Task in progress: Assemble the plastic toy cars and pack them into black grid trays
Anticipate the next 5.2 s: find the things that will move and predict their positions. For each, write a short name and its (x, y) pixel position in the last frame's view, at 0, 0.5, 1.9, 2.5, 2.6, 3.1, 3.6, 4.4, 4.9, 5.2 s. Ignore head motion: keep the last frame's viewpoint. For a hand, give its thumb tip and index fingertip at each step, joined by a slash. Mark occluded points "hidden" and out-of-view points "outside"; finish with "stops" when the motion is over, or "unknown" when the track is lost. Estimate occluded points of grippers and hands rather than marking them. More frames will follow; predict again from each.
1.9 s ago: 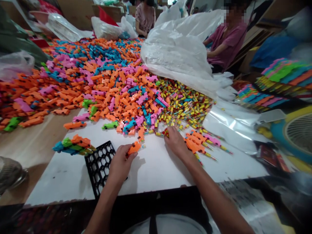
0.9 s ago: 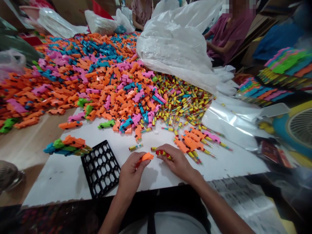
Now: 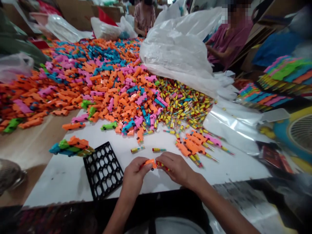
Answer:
orange toy car: (151, 164) (162, 168) (180, 153) stops
orange toy car: (140, 135) (140, 135) (147, 152) (146, 157) (147, 159) (148, 161) (148, 162) (154, 173) (157, 173) (187, 145)
bunch of yellow and red tubes: (162, 166) (174, 170) (158, 148) (161, 155) (162, 157) (163, 159) (164, 160) (165, 179) (165, 178) (195, 153)
left hand: (151, 164)/(151, 165) (152, 165)/(153, 163) (146, 157)/(147, 150) (147, 159)/(149, 157) (147, 161)/(149, 158) (148, 162)/(150, 160) (148, 161)/(149, 162) (156, 169)/(155, 171) (158, 169)/(159, 173) (140, 148)/(139, 144)
right hand: (159, 166)/(155, 164) (172, 169)/(171, 166) (151, 150)/(151, 147) (155, 157)/(155, 154) (156, 159)/(154, 156) (156, 161)/(154, 157) (157, 162)/(154, 159) (162, 174)/(159, 174) (162, 174)/(162, 176) (185, 150)/(182, 144)

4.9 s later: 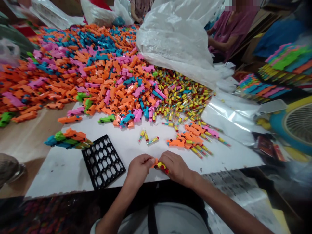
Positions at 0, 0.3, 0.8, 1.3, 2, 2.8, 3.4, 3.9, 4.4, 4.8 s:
orange toy car: (155, 163) (185, 136) (169, 129) stops
blue toy car: (127, 118) (127, 118) (127, 118) (127, 118) (127, 118) (127, 118) (127, 118) (137, 127) (144, 151) (145, 154)
bunch of yellow and red tubes: (163, 168) (192, 144) (156, 140) (148, 137) (142, 151) (154, 140) (161, 140) (161, 137) (159, 144) (162, 151)
yellow and clear tube: (142, 136) (142, 136) (142, 136) (137, 141) hidden hidden hidden hidden hidden hidden
yellow and clear tube: (146, 137) (146, 137) (144, 137) (140, 142) (139, 142) (146, 144) hidden hidden hidden hidden
left hand: (156, 159)/(157, 163) (138, 140)/(137, 136) (143, 140)/(139, 137) (139, 143)/(136, 144) (134, 143)/(135, 144) (146, 149)/(148, 147) (134, 133)/(136, 132) (134, 131)/(134, 131) (144, 151)/(146, 148) (148, 156)/(148, 153)
right hand: (160, 164)/(160, 166) (183, 141)/(180, 135) (152, 142)/(154, 138) (150, 137)/(151, 136) (142, 151)/(140, 151) (145, 143)/(147, 142) (154, 138)/(155, 138) (152, 139)/(155, 137) (151, 150)/(153, 143) (155, 155)/(156, 152)

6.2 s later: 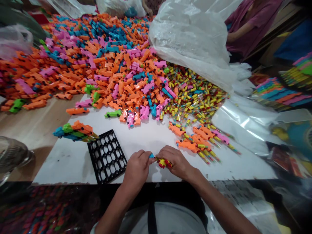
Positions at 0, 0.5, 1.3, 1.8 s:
blue toy car: (152, 157) (161, 146) (177, 133) (177, 133)
pink toy car: (159, 111) (159, 111) (159, 131) (151, 148)
bunch of yellow and red tubes: (164, 163) (178, 154) (167, 136) (168, 148)
left hand: (152, 157)/(152, 157) (154, 135)/(153, 127) (153, 139)/(152, 137) (153, 143)/(154, 142)
right hand: (162, 158)/(157, 161) (175, 150)/(172, 147) (160, 135)/(163, 137) (158, 151)/(161, 147)

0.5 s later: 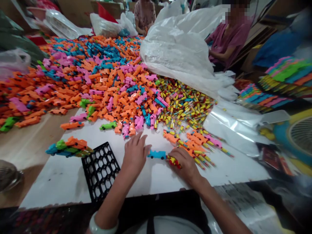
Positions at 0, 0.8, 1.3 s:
blue toy car: (157, 155) (171, 141) (171, 141)
pink toy car: (153, 120) (155, 140) (147, 157)
bunch of yellow and red tubes: (174, 162) (162, 144) (163, 156)
left hand: (149, 144)/(148, 137) (149, 148)/(148, 147) (149, 153)/(149, 151)
right hand: (170, 158)/(168, 156) (155, 144)/(159, 146) (154, 161)/(157, 156)

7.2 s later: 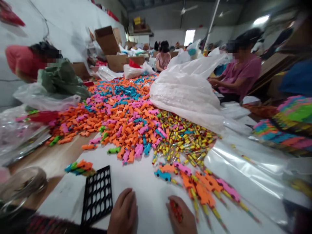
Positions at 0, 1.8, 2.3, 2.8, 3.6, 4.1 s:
bunch of yellow and red tubes: (176, 211) (155, 180) outside outside (152, 181) (154, 189)
left hand: (133, 206)/(135, 198) (153, 160)/(151, 156) unknown
right hand: (169, 208)/(168, 203) (155, 183)/(155, 181) outside outside (154, 182)/(153, 182) (148, 188)/(152, 187)

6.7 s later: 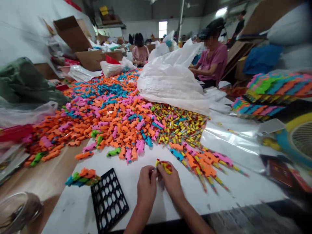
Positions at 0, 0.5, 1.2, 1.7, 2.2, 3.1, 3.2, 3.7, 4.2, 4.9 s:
blue toy car: (148, 140) (148, 140) (154, 156) (152, 187) (151, 187) (152, 187) (152, 188) (152, 188) (159, 184) (186, 146)
pink toy car: (140, 146) (140, 146) (140, 146) (140, 146) (140, 146) (140, 146) (140, 146) (140, 146) (140, 146) (149, 162)
bunch of yellow and red tubes: (165, 167) (152, 145) (165, 156) (166, 184) (167, 182) (167, 186) (167, 187) (164, 193) (171, 187) (158, 171)
left hand: (152, 170)/(153, 168) (146, 175)/(150, 173) (144, 176)/(146, 167) (151, 189)/(152, 183) (152, 188)/(153, 185) (153, 189)/(154, 187) (153, 189)/(155, 187) (153, 187)/(155, 187) (154, 177)/(157, 176) (151, 165)/(152, 164)
right hand: (158, 166)/(158, 167) (150, 148)/(151, 142) (157, 155)/(159, 159) (159, 187)/(161, 181) (158, 187)/(160, 180) (159, 190)/(161, 186) (159, 190)/(160, 186) (161, 189)/(159, 192) (167, 183)/(164, 182) (153, 174)/(152, 164)

